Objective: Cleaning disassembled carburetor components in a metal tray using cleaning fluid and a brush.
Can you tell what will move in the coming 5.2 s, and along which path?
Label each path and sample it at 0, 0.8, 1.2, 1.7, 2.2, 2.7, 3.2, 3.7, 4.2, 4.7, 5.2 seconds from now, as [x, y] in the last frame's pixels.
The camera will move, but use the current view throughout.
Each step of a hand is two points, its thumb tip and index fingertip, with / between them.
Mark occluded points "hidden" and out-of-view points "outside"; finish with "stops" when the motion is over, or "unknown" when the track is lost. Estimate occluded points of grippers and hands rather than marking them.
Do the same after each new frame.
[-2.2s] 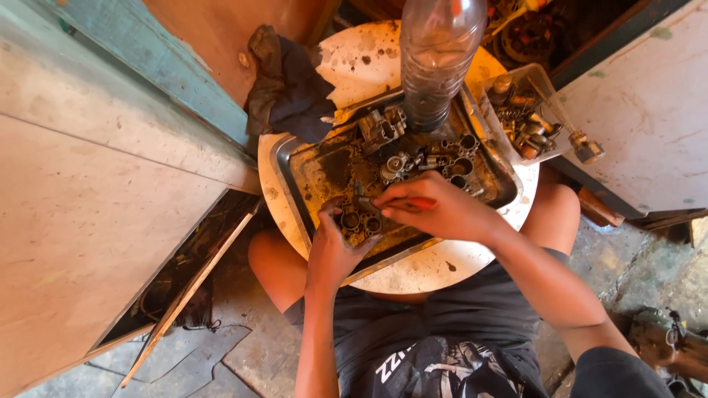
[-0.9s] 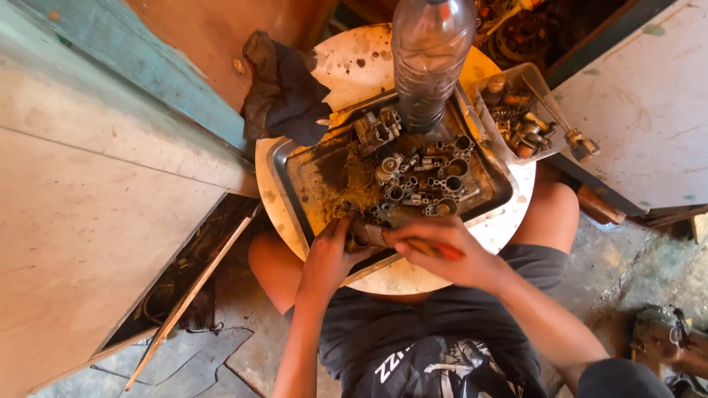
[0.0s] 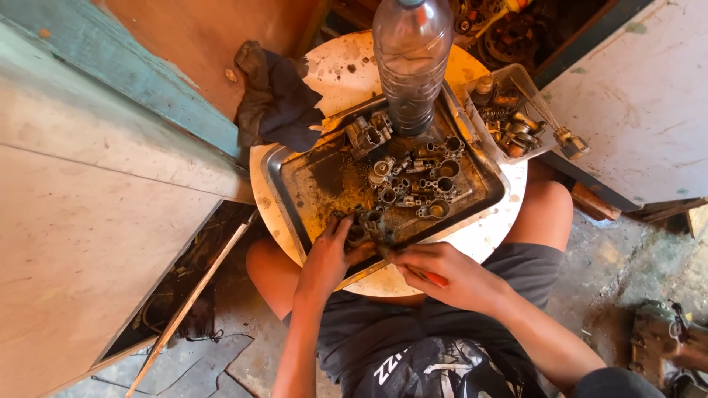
paintbrush with red-tipped wooden handle: [412, 264] [413, 258] [408, 247] [396, 244] [417, 247] [416, 251] [409, 257] [406, 257] [430, 239] [437, 231] [415, 249]
dirty metal carburetor body: [363, 230] [365, 230] [366, 231] [365, 232] [357, 227] [358, 228] [360, 223] [359, 226] [360, 225] [358, 222] [355, 213]
left hand: [370, 245]/[356, 214] [373, 249]/[358, 216] [375, 252]/[357, 222] [379, 252]/[360, 220] [368, 239]/[349, 219] [367, 234]/[349, 220] [357, 224]/[349, 225] [362, 229]/[350, 217] [362, 230]/[347, 213] [356, 223]/[341, 207] [350, 211]/[352, 197]
right hand: [402, 264]/[396, 272] [403, 260]/[394, 268] [396, 244]/[387, 253] [384, 244]/[383, 253] [406, 248]/[391, 238] [407, 250]/[390, 244] [400, 258]/[383, 256] [400, 254]/[391, 262] [422, 241]/[411, 244] [431, 232]/[422, 229] [401, 250]/[394, 249]

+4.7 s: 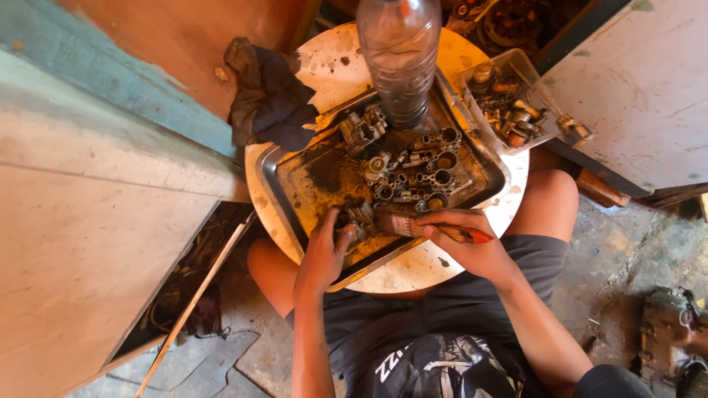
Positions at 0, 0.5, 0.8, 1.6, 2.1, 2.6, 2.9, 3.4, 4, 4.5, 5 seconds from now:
paintbrush with red-tipped wooden handle: [434, 230] [412, 249] [419, 233] [397, 248] [394, 246] [405, 230] [404, 226] [407, 214] [410, 235] [407, 228] [389, 249]
dirty metal carburetor body: [355, 221] [352, 213] [344, 211] [343, 213] [342, 216] [340, 214] [340, 211] [339, 213] [345, 214] [342, 217] [339, 220]
left hand: [353, 223]/[338, 207] [346, 211]/[348, 197] [346, 211]/[329, 193] [330, 214]/[316, 200] [334, 213]/[321, 194] [331, 210]/[330, 192] [346, 210]/[336, 188] [337, 213]/[330, 190] [338, 208]/[351, 187] [345, 198]/[353, 197] [341, 197]/[345, 195]
right hand: [427, 231]/[418, 228] [398, 250]/[390, 250] [407, 233]/[400, 230] [381, 246]/[378, 240] [382, 250]/[366, 246] [390, 233]/[383, 227] [388, 226]/[382, 221] [394, 213]/[387, 211] [391, 238]/[381, 234] [394, 229]/[384, 222] [378, 252]/[369, 252]

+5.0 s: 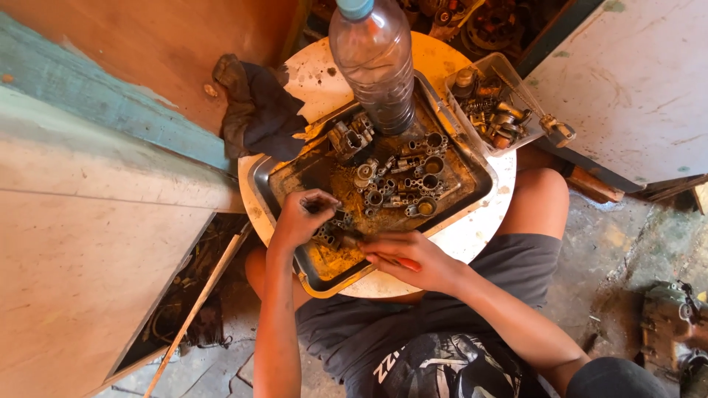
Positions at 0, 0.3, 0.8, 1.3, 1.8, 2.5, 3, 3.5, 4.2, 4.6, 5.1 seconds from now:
paintbrush with red-tipped wooden handle: [379, 253] [363, 250] [349, 224] [350, 231] [356, 249] [358, 264] [389, 267] [406, 266] [381, 262] [387, 239] [382, 263]
dirty metal carburetor body: [333, 226] [334, 225] [330, 225] [328, 228] [331, 228] [334, 227] [329, 230] [337, 229] [345, 235] [344, 237] [350, 234]
left hand: [335, 203]/[339, 201] [330, 195]/[335, 203] [323, 190]/[336, 203] [316, 188]/[335, 202] [319, 188]/[336, 208] [320, 188]/[338, 203] [325, 203]/[327, 207] [336, 224]/[329, 207] [335, 217]/[339, 224] [323, 211]/[336, 225] [323, 209]/[335, 231]
right hand: [369, 257]/[360, 257] [351, 253]/[347, 256] [341, 232]/[333, 232] [340, 234]/[326, 237] [349, 254]/[339, 253] [349, 267]/[344, 272] [383, 274]/[368, 260] [398, 276]/[395, 251] [371, 262]/[371, 266] [376, 240]/[366, 235] [366, 268]/[365, 273]

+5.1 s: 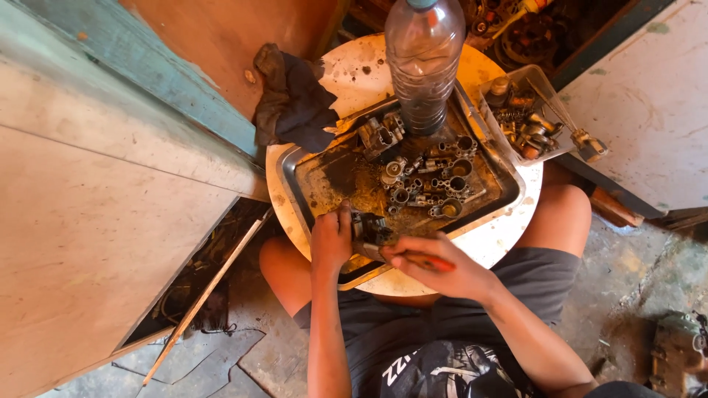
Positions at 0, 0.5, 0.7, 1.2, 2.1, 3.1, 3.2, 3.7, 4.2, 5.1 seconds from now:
paintbrush with red-tipped wooden handle: [406, 256] [403, 249] [405, 256] [394, 258] [405, 242] [407, 247] [403, 271] [400, 269] [406, 259] [428, 248]
right hand: [391, 260]/[388, 266] [385, 251]/[376, 242] [386, 259]/[371, 250] [373, 265]/[378, 258] [382, 238]/[384, 237] [381, 239]/[380, 238] [375, 267]/[372, 266] [374, 267]/[370, 271] [380, 259]/[379, 263] [397, 239]/[400, 244]

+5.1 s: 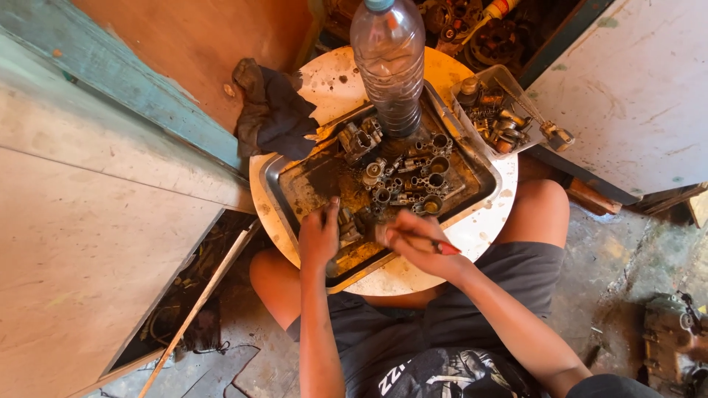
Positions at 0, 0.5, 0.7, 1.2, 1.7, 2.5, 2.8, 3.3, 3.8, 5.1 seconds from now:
paintbrush with red-tipped wooden handle: [415, 241] [409, 241] [403, 254] [403, 252] [388, 287] [410, 253] [396, 285] [395, 270] [394, 257] [397, 240]
left hand: [334, 198]/[336, 233] [343, 199]/[345, 218] [333, 195]/[343, 215] [326, 205]/[342, 205] [330, 219]/[334, 203] [337, 196]/[342, 209] [350, 198]/[347, 217] [341, 205]/[342, 211] [339, 200]/[342, 208] [328, 209]/[343, 217]
right hand: [385, 234]/[388, 239] [385, 243]/[382, 235] [377, 252]/[370, 242] [382, 247]/[371, 238] [374, 286]/[353, 266] [391, 259]/[395, 245] [387, 283]/[372, 270] [385, 265]/[374, 253] [391, 261]/[375, 244] [383, 238]/[371, 219]

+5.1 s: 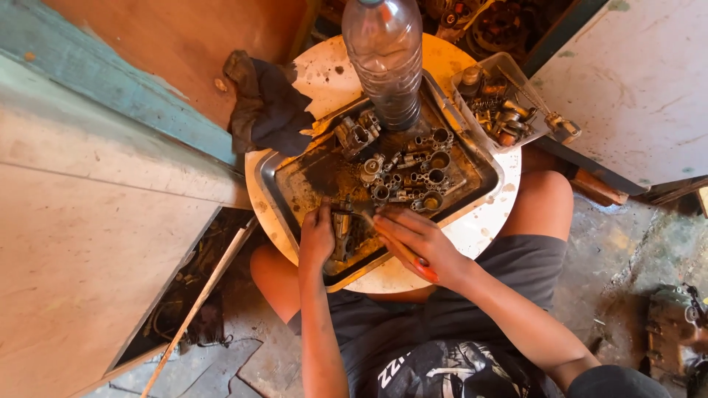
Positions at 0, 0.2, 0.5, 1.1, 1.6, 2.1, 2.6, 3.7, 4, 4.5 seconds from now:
paintbrush with red-tipped wooden handle: [396, 242] [392, 269] [397, 251] [409, 240] [420, 234] [406, 257] [402, 265] [411, 242] [404, 252] [406, 260]
dirty metal carburetor body: [345, 230] [347, 228] [351, 230] [358, 231] [361, 232] [361, 228] [362, 228] [355, 232] stops
left hand: [325, 204]/[342, 212] [326, 195]/[336, 228] [332, 199]/[344, 211] [336, 204]/[354, 229] [334, 207]/[352, 232] [334, 206]/[350, 234] [335, 207]/[351, 232] [360, 237]/[350, 210] [361, 246]/[349, 215] [360, 247]/[356, 218]
right hand: [381, 240]/[368, 221] [376, 269]/[361, 272] [380, 246]/[366, 244] [391, 236]/[377, 223] [400, 229]/[387, 223] [380, 257]/[367, 254] [385, 265]/[370, 267] [389, 237]/[380, 234] [387, 253]/[378, 250] [386, 258]/[376, 253]

